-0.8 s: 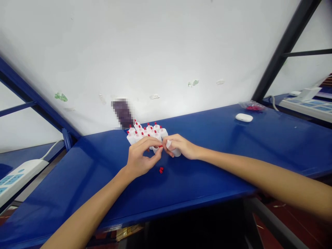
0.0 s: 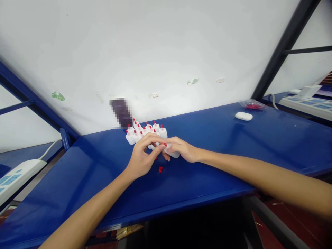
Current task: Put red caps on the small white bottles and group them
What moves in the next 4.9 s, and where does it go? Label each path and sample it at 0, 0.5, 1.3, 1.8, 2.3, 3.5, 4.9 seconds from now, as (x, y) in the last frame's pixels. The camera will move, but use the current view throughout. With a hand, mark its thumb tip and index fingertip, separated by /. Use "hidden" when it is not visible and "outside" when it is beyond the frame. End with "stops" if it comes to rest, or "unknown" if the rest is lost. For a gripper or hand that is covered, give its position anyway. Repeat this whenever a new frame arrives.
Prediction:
small white bottle: (175, 154) (176, 153) (178, 139) (175, 142) (176, 142) (171, 150) (174, 148)
white nozzle bottle top: (168, 147) (169, 149) (166, 153) (145, 141) hidden hidden hidden
left hand: (164, 147)/(166, 145) (166, 148)/(167, 146) (163, 149)/(164, 147) (152, 139)/(153, 137) (155, 157)/(154, 156) (163, 156)/(167, 154) (162, 153)/(165, 150)
right hand: (166, 149)/(166, 155) (162, 143)/(172, 157) (173, 127)/(172, 138) (167, 131)/(168, 143) (169, 132)/(172, 144) (163, 156)/(167, 151) (166, 157)/(163, 149)

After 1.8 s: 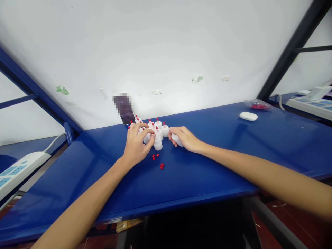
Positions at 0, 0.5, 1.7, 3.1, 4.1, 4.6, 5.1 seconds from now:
small white bottle: (177, 140) (178, 139) (172, 147) (176, 146) hidden hidden hidden
white nozzle bottle top: hidden hidden (170, 147) (167, 148) (166, 141) stops
left hand: (154, 136)/(155, 134) (156, 154)/(155, 152) (165, 153)/(169, 151) (163, 150)/(166, 147) (150, 149)/(142, 159) (148, 153)/(151, 156) (153, 158)/(154, 158)
right hand: (169, 128)/(170, 140) (172, 129)/(174, 141) (165, 153)/(169, 149) (167, 154)/(165, 146) (172, 144)/(172, 142) (175, 133)/(173, 139) (171, 133)/(175, 139)

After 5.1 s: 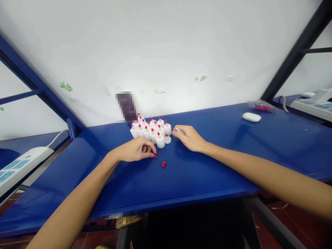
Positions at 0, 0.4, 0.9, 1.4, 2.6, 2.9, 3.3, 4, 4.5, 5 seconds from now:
small white bottle: hidden (181, 139) (179, 140) (185, 133) hidden hidden hidden hidden hidden hidden
white nozzle bottle top: hidden hidden hidden hidden hidden hidden hidden hidden (178, 129) (178, 136)
small red cap: (156, 156) (164, 138) (206, 177) (206, 177) (178, 139) hidden hidden hidden hidden hidden
left hand: (155, 156)/(156, 156) (164, 141)/(164, 140) (174, 159)/(179, 158) (205, 175)/(201, 166) (174, 142)/(176, 141) (174, 144)/(182, 140) (174, 145)/(181, 143) (166, 132)/(169, 127) (157, 156)/(151, 156) (165, 153)/(158, 156)
right hand: (174, 131)/(177, 137) (177, 128)/(177, 143) (175, 129)/(176, 143) (180, 121)/(181, 135) (172, 144)/(171, 146) (172, 145)/(178, 150) (172, 146)/(178, 150) (178, 127)/(176, 129) (178, 133)/(175, 131) (179, 138)/(181, 142)

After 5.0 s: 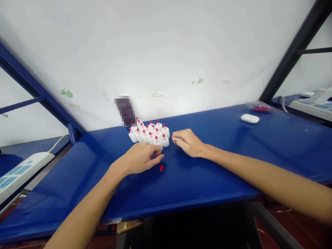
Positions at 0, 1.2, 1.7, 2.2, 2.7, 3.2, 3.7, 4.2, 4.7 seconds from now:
white nozzle bottle top: (175, 140) (174, 145) (171, 141) (169, 137) (158, 128) hidden hidden hidden hidden
white nozzle bottle top: hidden hidden hidden hidden (179, 126) (182, 132) (178, 140) (172, 160) hidden
left hand: (163, 156)/(156, 160) (168, 148)/(167, 146) (172, 154)/(169, 154) (167, 146)/(168, 144) (163, 133)/(163, 130) (162, 169)/(166, 165) (163, 173)/(164, 168) (166, 168)/(168, 165) (167, 166)/(160, 166)
right hand: (177, 141)/(179, 145) (171, 148)/(173, 150) (170, 153)/(171, 155) (169, 144)/(165, 138) (178, 129)/(175, 123) (181, 130)/(180, 133) (179, 142)/(178, 147) (172, 163)/(166, 157) (169, 165)/(161, 160)

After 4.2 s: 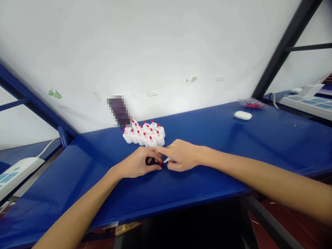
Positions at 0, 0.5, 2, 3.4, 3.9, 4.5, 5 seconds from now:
white nozzle bottle top: (167, 160) hidden hidden hidden (167, 151) (161, 152) (161, 152)
small white bottle: hidden hidden hidden hidden hidden (179, 138) (169, 146)
left hand: (161, 168)/(163, 166) (163, 167)/(155, 167) (163, 166)/(162, 165) (167, 165)/(170, 165) (161, 161)/(163, 161) (159, 151)/(161, 149) (159, 151)/(164, 147)
right hand: (168, 163)/(161, 157) (164, 166)/(156, 160) (167, 135)/(175, 142) (162, 145)/(166, 147) (165, 155)/(168, 153) (176, 135)/(171, 137) (163, 138)/(160, 139)

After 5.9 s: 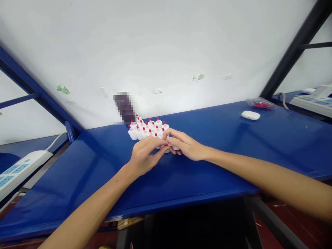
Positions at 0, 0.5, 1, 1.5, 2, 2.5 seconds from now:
small white bottle: (175, 147) (170, 147) (177, 155) (172, 145) (166, 147) (166, 147)
left hand: (167, 148)/(168, 145) (171, 155)/(167, 157) (173, 155)/(169, 161) (167, 145)/(165, 149) (162, 141)/(161, 140) (155, 137)/(156, 138)
right hand: (167, 139)/(166, 143) (168, 149)/(179, 157) (173, 149)/(181, 158) (170, 138)/(173, 148) (172, 135)/(170, 140) (171, 140)/(172, 142)

